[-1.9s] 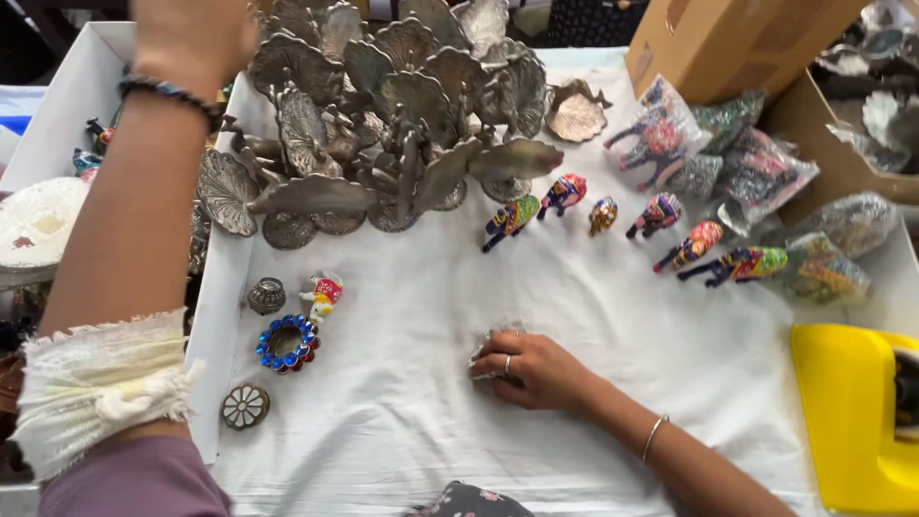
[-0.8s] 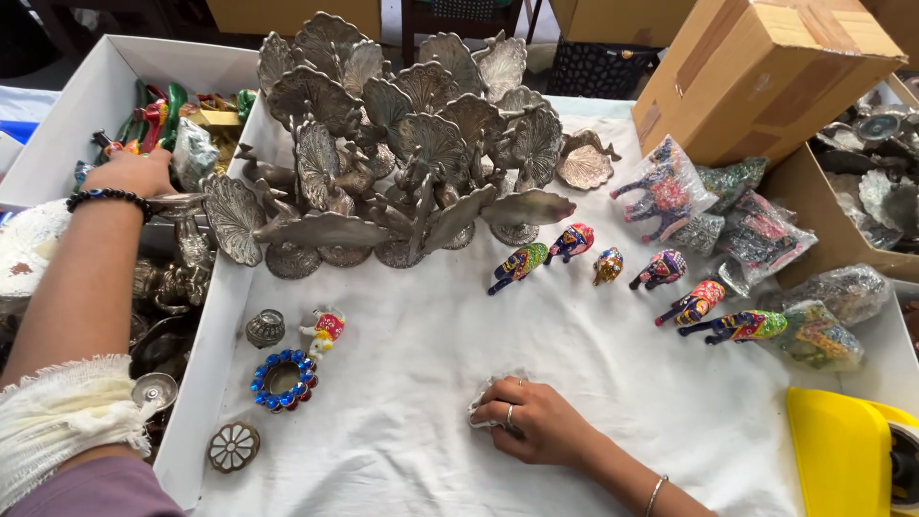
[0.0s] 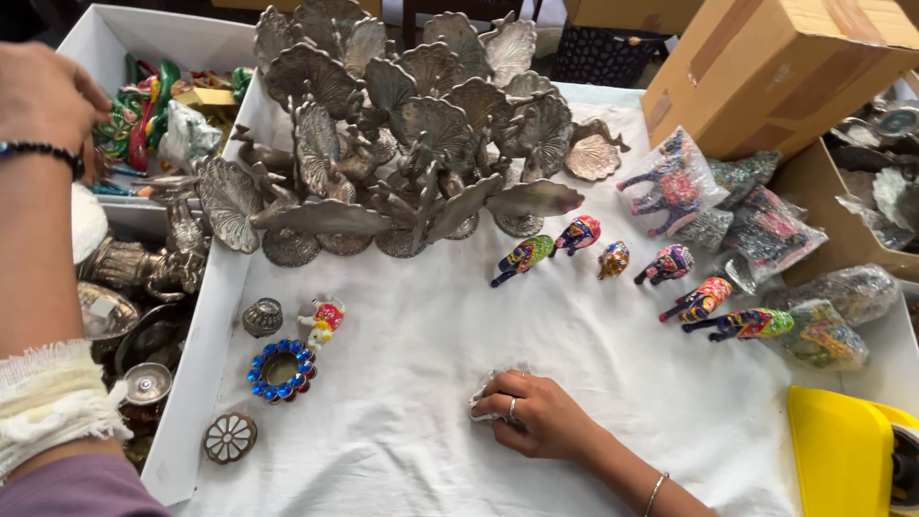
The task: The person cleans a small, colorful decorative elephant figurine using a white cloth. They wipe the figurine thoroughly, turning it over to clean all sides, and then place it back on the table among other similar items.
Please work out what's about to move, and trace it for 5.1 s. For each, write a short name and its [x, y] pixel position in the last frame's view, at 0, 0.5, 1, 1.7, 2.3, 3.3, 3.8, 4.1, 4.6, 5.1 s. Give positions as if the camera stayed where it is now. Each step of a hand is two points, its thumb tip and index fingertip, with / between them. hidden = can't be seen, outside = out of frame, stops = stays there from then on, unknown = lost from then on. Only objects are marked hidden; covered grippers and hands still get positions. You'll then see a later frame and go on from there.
teal painted animal figurine: [106, 185] [106, 185] [106, 185] [106, 185] [106, 185] [106, 185] [106, 185] [106, 185] [106, 185] [92, 126]
green painted turtle figurine: [126, 109] [109, 109] [99, 77] [56, 44] hidden hidden hidden hidden hidden hidden
small white cloth: [487, 391] [485, 396] [484, 398] [486, 400] [486, 396] [486, 397] [485, 402] [492, 413] [494, 401] [494, 385]
left hand: [98, 120]/[98, 114] [84, 98]/[79, 89] [64, 44]/[76, 58] [45, 61]/[33, 57] [156, 180]/[89, 142] [151, 171]/[124, 120] [92, 101]/[80, 36] unknown

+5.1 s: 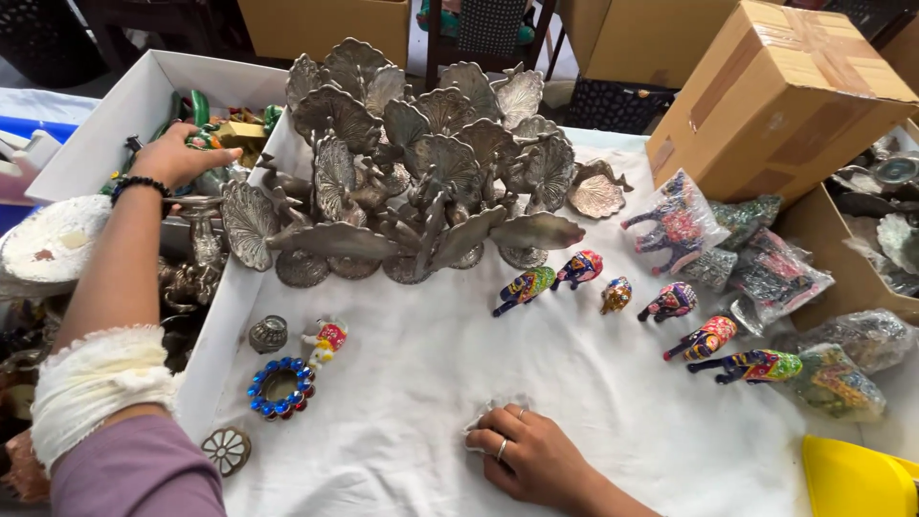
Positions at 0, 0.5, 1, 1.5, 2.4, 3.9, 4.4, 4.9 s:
teal painted animal figurine: [135, 156] [129, 120] [392, 303] [475, 371] [488, 389] [489, 396] stops
green painted turtle figurine: hidden hidden [353, 227] [431, 324] [403, 328] stops
small white cloth: [487, 418] [489, 430] [510, 408] [527, 393] [516, 377] [520, 349] [507, 356] [510, 354]
left hand: [237, 160]/[192, 131] [129, 63]/[81, 47] [351, 241]/[393, 227] [455, 345]/[459, 306] [490, 420]/[487, 371] [489, 428]/[488, 352] [482, 424]/[479, 338] [483, 420]/[479, 344]
right hand: [486, 459]/[472, 443] [490, 466]/[477, 452] [512, 407]/[500, 394] [535, 378]/[528, 366] [514, 412]/[510, 389] [519, 389]/[524, 342] [503, 403]/[527, 347] [504, 406]/[529, 350]

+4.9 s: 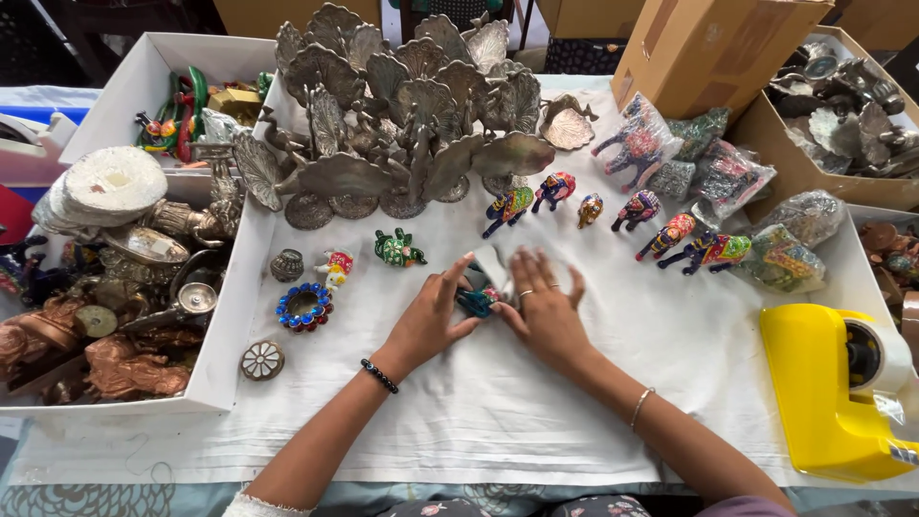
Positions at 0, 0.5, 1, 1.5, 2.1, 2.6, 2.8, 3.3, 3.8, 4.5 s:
teal painted animal figurine: [478, 299] [480, 297] [482, 296] [478, 300] [493, 279] [496, 274] [482, 298] stops
small white cloth: [495, 267] [501, 264] [503, 266] [491, 281] [486, 298] [492, 292] [495, 280] stops
left hand: [476, 328]/[466, 254] [476, 327]/[472, 259] [479, 324]/[477, 263] [469, 321]/[472, 261] [467, 330]/[478, 270] [477, 326]/[472, 279] [480, 326]/[476, 271] [480, 326]/[478, 275] [478, 327]/[470, 267] [480, 327]/[478, 267]
right hand: [494, 313]/[512, 262] [501, 306]/[509, 261] [504, 301]/[517, 260] [503, 307]/[502, 271] [482, 339]/[472, 305] [486, 335]/[484, 296] [506, 306]/[507, 270] [502, 308]/[506, 267] [496, 320]/[492, 287] [517, 293]/[511, 273]

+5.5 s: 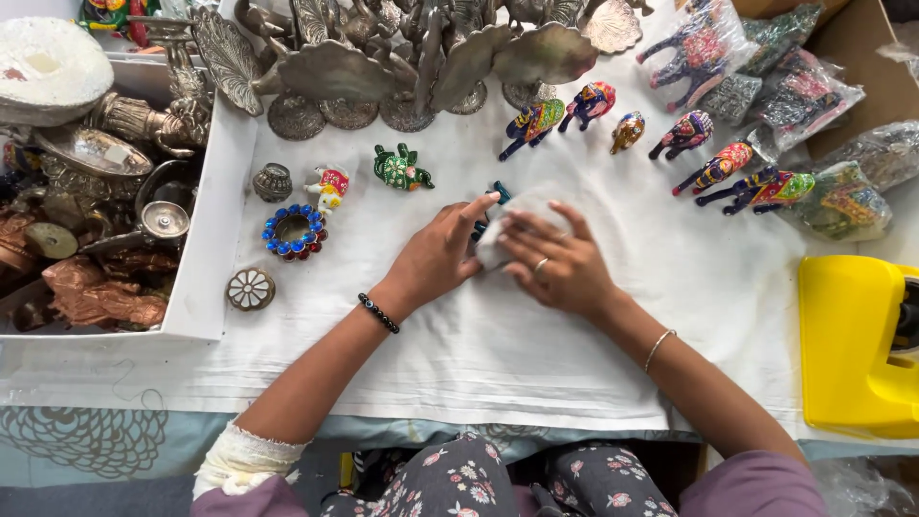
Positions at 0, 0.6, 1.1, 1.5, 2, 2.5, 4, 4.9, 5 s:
teal painted animal figurine: [488, 223] [491, 232] [506, 223] [488, 228] [522, 233] [504, 260] [514, 231] [492, 212] [491, 212]
small white cloth: [514, 230] [518, 213] [549, 196] [520, 221] [553, 190] [511, 205] [564, 213] [517, 221] [519, 219]
left hand: [482, 262]/[490, 194] [485, 263]/[487, 193] [487, 263]/[482, 184] [489, 267]/[495, 194] [493, 257]/[498, 208] [496, 290]/[497, 198] [486, 257]/[488, 207] [482, 261]/[489, 211] [484, 262]/[487, 219]
right hand: [509, 263]/[505, 237] [525, 231]/[518, 206] [560, 201]/[555, 188] [532, 252]/[508, 241] [563, 224]/[559, 216] [511, 299]/[502, 220] [565, 206]/[570, 191] [522, 253]/[510, 241] [531, 239]/[520, 225]

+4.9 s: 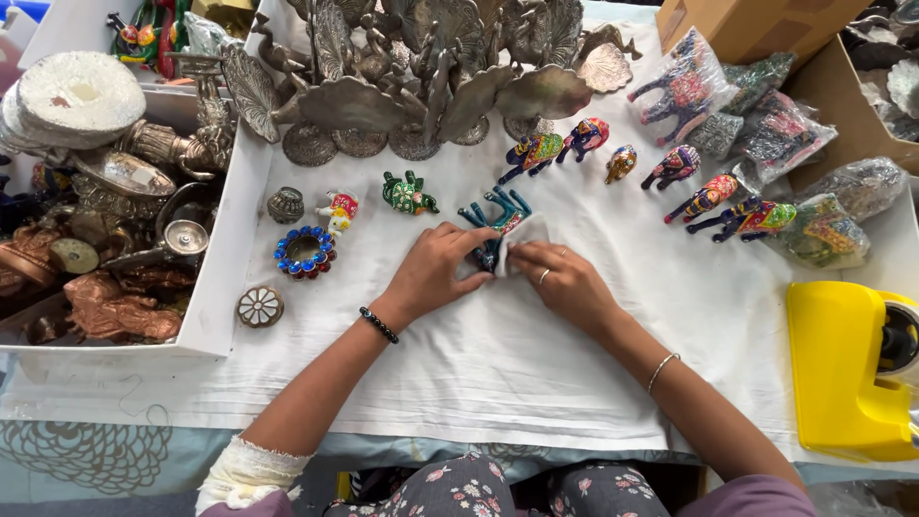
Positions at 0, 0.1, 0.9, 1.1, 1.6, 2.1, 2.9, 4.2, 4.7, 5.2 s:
teal painted animal figurine: [498, 233] [498, 233] [501, 234] [501, 246] [508, 260] stops
small white cloth: [521, 243] [524, 240] [511, 264] [523, 265] [544, 255] [524, 256] [541, 243] [537, 254] [538, 256] [516, 261]
left hand: [487, 279]/[495, 232] [489, 280]/[494, 239] [493, 292]/[516, 240] [499, 294]/[509, 230] [486, 301]/[506, 246] [487, 297]/[507, 248] [486, 298]/[507, 250] [490, 296]/[505, 244] stops
right hand: [526, 273]/[514, 261] [535, 259]/[524, 246] [520, 289]/[506, 279] [524, 298]/[512, 290] [540, 260]/[545, 251] [524, 274]/[524, 256] [547, 249]/[536, 237] [536, 248]/[523, 232] [541, 248]/[525, 234] [527, 272]/[509, 254]

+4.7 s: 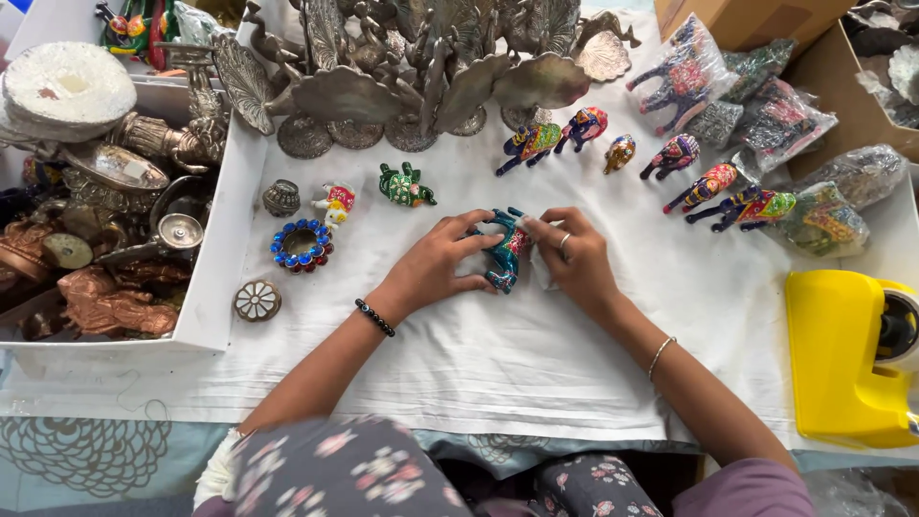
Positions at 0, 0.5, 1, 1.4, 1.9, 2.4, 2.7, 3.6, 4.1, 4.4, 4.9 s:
teal painted animal figurine: [505, 248] [503, 248] [506, 247] [507, 249] [504, 248] [478, 266] [481, 268] [514, 264] [486, 255] [483, 263] [505, 289]
small white cloth: [536, 248] [513, 254] [516, 268] [517, 271] [518, 263] [495, 224] [504, 237] [565, 212] [524, 228] [517, 228] [509, 258]
left hand: [489, 290]/[502, 237] [488, 288]/[498, 236] [487, 286]/[497, 237] [488, 287]/[500, 236] [493, 289]/[498, 227] [488, 291]/[484, 216] [484, 295]/[499, 219] [494, 267]/[480, 241] [488, 264]/[471, 250] [486, 259]/[467, 256] [484, 263]/[487, 260]
right hand: [538, 241]/[522, 226] [524, 264]/[506, 247] [520, 265]/[501, 252] [526, 272]/[500, 256] [528, 268]/[501, 249] [491, 299]/[475, 257] [499, 294]/[479, 274] [579, 224]/[587, 196] [540, 271]/[500, 269] [535, 263]/[498, 257] [536, 261]/[514, 244]

